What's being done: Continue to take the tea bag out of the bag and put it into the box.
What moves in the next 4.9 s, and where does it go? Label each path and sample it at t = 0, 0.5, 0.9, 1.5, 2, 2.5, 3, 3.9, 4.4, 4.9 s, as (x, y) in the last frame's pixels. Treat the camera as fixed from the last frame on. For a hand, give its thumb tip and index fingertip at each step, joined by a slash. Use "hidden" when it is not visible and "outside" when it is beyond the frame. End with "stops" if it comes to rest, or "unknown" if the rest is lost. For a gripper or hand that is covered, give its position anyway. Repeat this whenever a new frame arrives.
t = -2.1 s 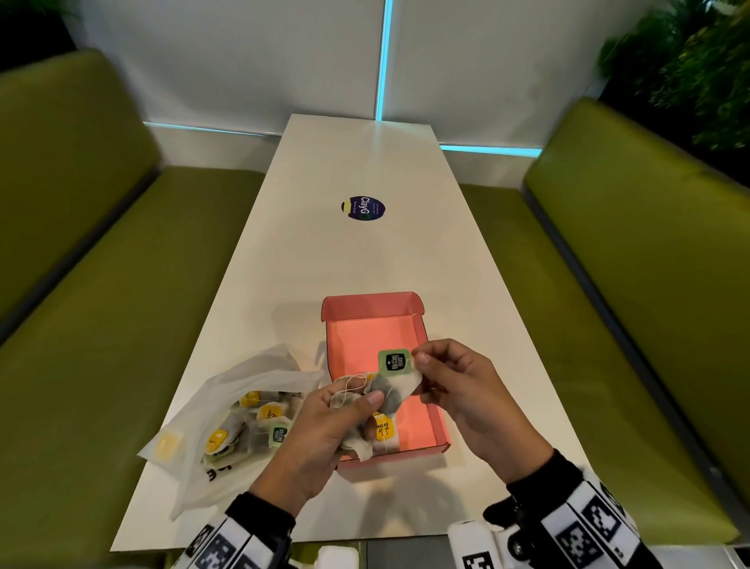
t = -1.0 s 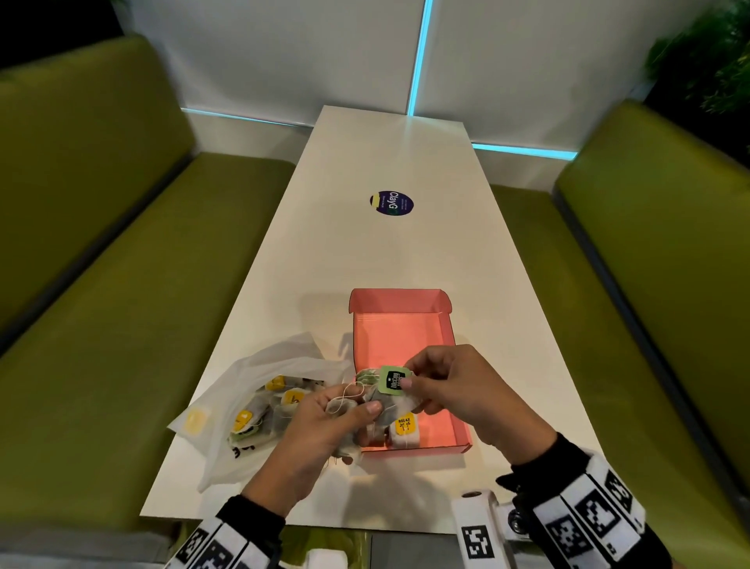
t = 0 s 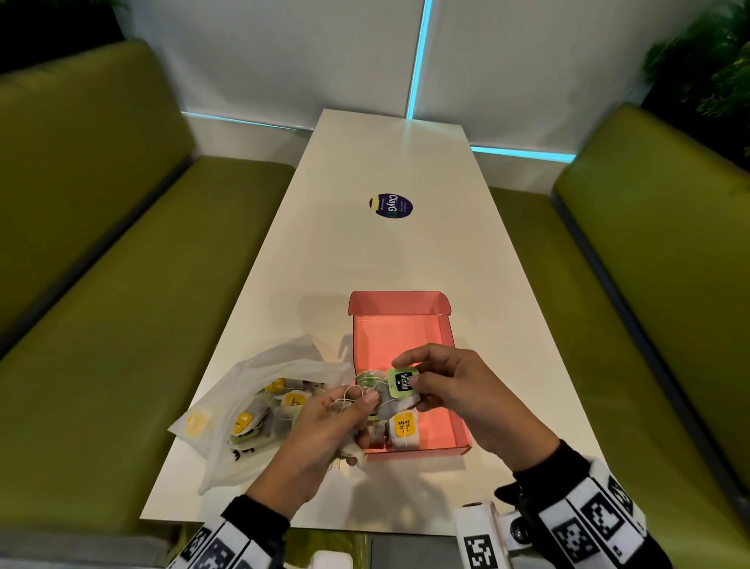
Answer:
tea bag with green tag: (395, 398) (394, 399) (397, 397) (405, 411) (398, 398) (400, 390) (410, 395) (418, 369) (396, 359) (399, 373)
bunch of tea bags: (350, 432) (354, 440) (351, 431) (354, 431) (350, 428) (355, 429) (361, 439) (377, 420) (364, 405) (362, 419)
left hand: (378, 396)/(374, 406) (378, 393)/(381, 398) (380, 399)/(380, 398) (388, 406)/(386, 413) (378, 399)/(380, 405) (381, 394)/(377, 400) (382, 378)/(396, 396) (413, 370)/(409, 390) (390, 349)/(391, 382) (393, 363)/(405, 360)
right hand: (408, 381)/(391, 369) (407, 382)/(391, 369) (409, 352)/(399, 362) (396, 388)/(393, 392) (423, 367)/(417, 370) (423, 369)/(427, 367) (425, 353)/(426, 357) (462, 324)/(436, 341) (455, 354)/(455, 346) (474, 314)/(477, 312)

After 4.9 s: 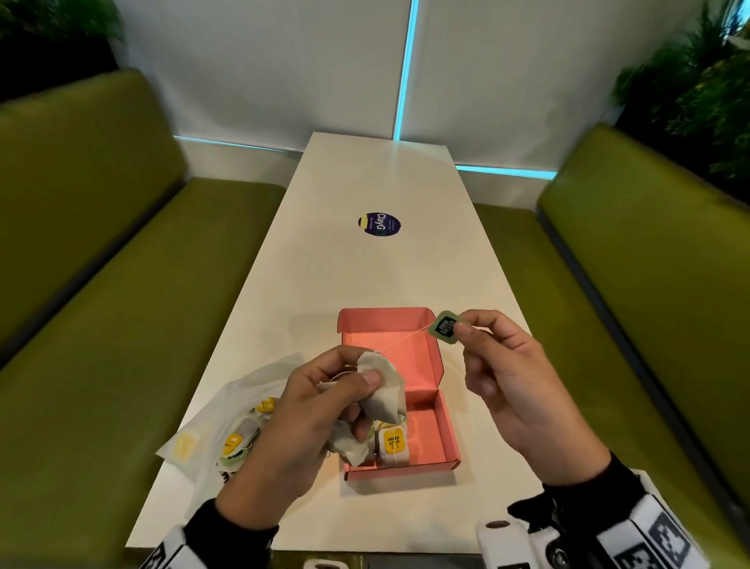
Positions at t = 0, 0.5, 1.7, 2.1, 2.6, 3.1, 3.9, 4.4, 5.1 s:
tea bag with green tag: (383, 388) (400, 436) (366, 302) (366, 303) (369, 311) (416, 361) (421, 377) (413, 378) (414, 359)
bunch of tea bags: (347, 435) (356, 448) (343, 342) (340, 345) (344, 351) (364, 372) (371, 428) (373, 445) (343, 382)
left hand: (376, 379)/(387, 376) (408, 412)/(408, 426) (341, 276)/(346, 292) (337, 277)/(343, 301) (350, 294)/(353, 292) (411, 349)/(416, 347) (421, 368)/(423, 363) (400, 358)/(404, 408) (389, 355)/(375, 354)
right hand: (455, 329)/(457, 327) (441, 333)/(452, 305) (420, 402)/(420, 405) (425, 385)/(423, 386) (435, 422)/(434, 404) (421, 316)/(428, 321) (429, 369)/(419, 362) (435, 380)/(430, 375) (422, 362)/(424, 365)

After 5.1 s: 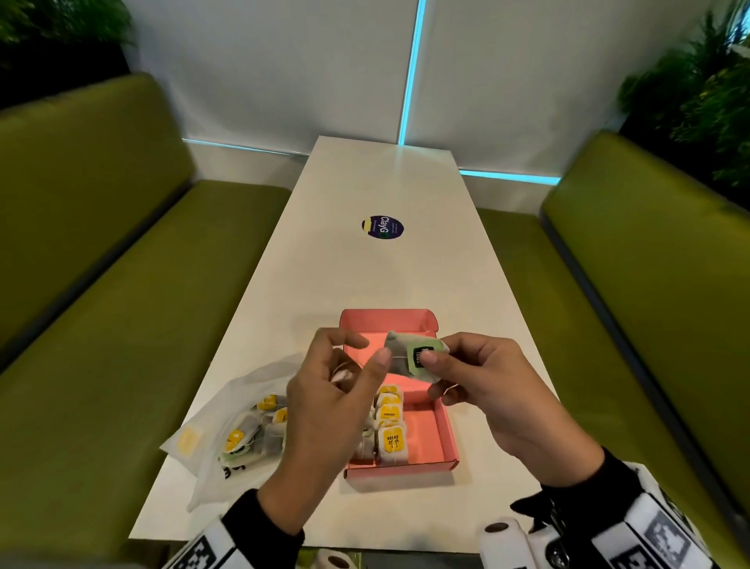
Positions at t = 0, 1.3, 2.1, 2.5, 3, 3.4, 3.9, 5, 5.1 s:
tea bag with green tag: (412, 355) (408, 375) (367, 441) stops
bunch of tea bags: (343, 377) (359, 385) hidden hidden hidden hidden (343, 455) (360, 425) (360, 425)
left hand: (388, 351)/(374, 350) (388, 377)/(388, 385) (350, 433)/(346, 421) (355, 447)/(353, 429) (355, 454)/(353, 438) (356, 456)/(354, 447) (344, 401)/(362, 403) (365, 383)/(379, 397) (362, 374)/(381, 392)
right hand: (420, 359)/(422, 363) (401, 374)/(405, 378) (371, 440)/(367, 434) (371, 442)/(371, 438) (363, 434)/(357, 426) (371, 442)/(364, 435) (367, 421)/(370, 406) (406, 390)/(410, 399) (406, 386)/(406, 397)

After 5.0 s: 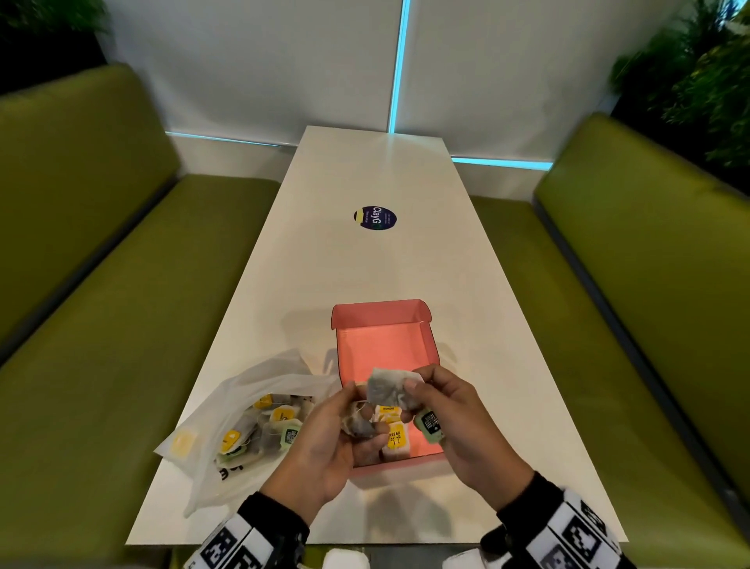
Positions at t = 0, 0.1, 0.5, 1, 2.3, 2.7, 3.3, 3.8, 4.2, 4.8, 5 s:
tea bag with green tag: (394, 388) (393, 387) (373, 388) (380, 393) (389, 393) (381, 407) (381, 416) (388, 407) (358, 339) (338, 338) (347, 344)
bunch of tea bags: (357, 421) (357, 421) (354, 411) (350, 397) hidden hidden hidden (336, 382) (306, 344) (296, 347) (307, 354)
left hand: (361, 379)/(377, 393) (358, 370)/(378, 387) (367, 382)/(369, 389) (386, 389)/(383, 391) (391, 384)/(393, 383) (390, 397)/(386, 394) (387, 405)/(381, 408) (387, 393)/(383, 386) (344, 323)/(341, 315) (327, 319)/(320, 311) (340, 326)/(335, 321)
right hand: (403, 385)/(408, 394) (403, 381)/(404, 391) (405, 401)/(407, 392) (392, 402)/(398, 392) (410, 370)/(414, 370) (464, 306)/(459, 308) (482, 286)/(491, 285) (443, 349)/(461, 333) (388, 421)/(385, 413) (395, 416)/(392, 403) (388, 401)/(377, 401)

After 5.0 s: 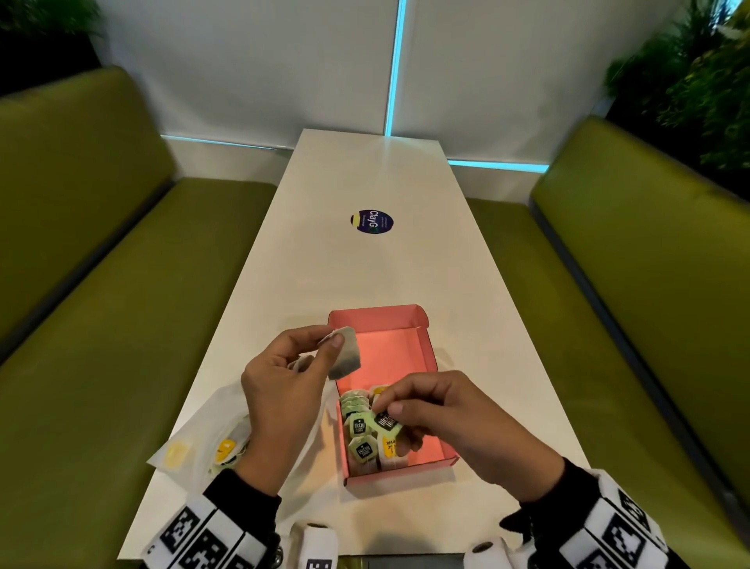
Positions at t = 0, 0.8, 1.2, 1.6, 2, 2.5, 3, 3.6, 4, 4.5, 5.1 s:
tea bag with green tag: (343, 353) (382, 388) (390, 392) (391, 395) (388, 392) (397, 390) (397, 396) (398, 398) stops
bunch of tea bags: (302, 364) (331, 393) (345, 397) (348, 404) (356, 403) hidden hidden hidden hidden hidden hidden
left hand: (336, 335)/(331, 330) (364, 368)/(372, 360) (390, 390)/(383, 369) (394, 396)/(362, 375) (411, 397)/(377, 384) (357, 362)/(364, 358) (384, 390)/(385, 386) (379, 389)/(383, 386) (377, 389)/(363, 394) (392, 405)/(401, 395) (383, 401)/(388, 413)
right hand: (385, 411)/(373, 412) (383, 352)/(382, 354) (384, 352)/(385, 355) (390, 356)/(400, 365) (389, 363)/(405, 367) (400, 381)/(409, 354) (402, 398)/(406, 372) (397, 389)/(406, 384) (399, 397)/(402, 388) (397, 389)/(398, 381) (399, 395)/(400, 389)

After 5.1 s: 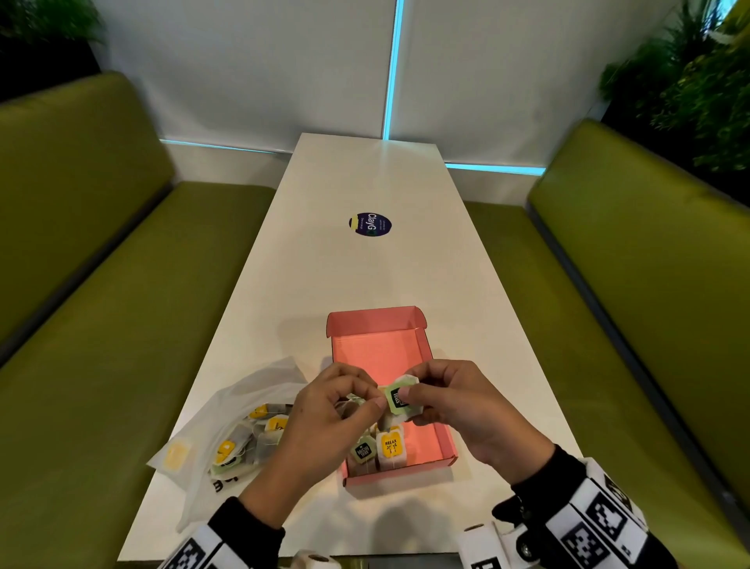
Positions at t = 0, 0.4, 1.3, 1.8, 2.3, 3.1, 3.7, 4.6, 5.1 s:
tea bag with green tag: (401, 399) (396, 408) (374, 419) (380, 448) (368, 458) (360, 462) (367, 460) (367, 460) hidden
left hand: (381, 401)/(386, 413) (383, 416)/(382, 424) (374, 442)/(370, 417) (353, 436)/(355, 427) (354, 432)/(351, 426) (354, 427)/(354, 423) (365, 469)/(357, 463) (386, 485)/(377, 460) (339, 375)/(378, 361)
right hand: (397, 395)/(398, 389) (392, 404)/(395, 400) (374, 421)/(367, 407) (383, 451)/(376, 441) (371, 454)/(364, 447) (373, 449)/(355, 438) (393, 456)/(394, 450) (395, 519)/(395, 473) (375, 429)/(382, 416)

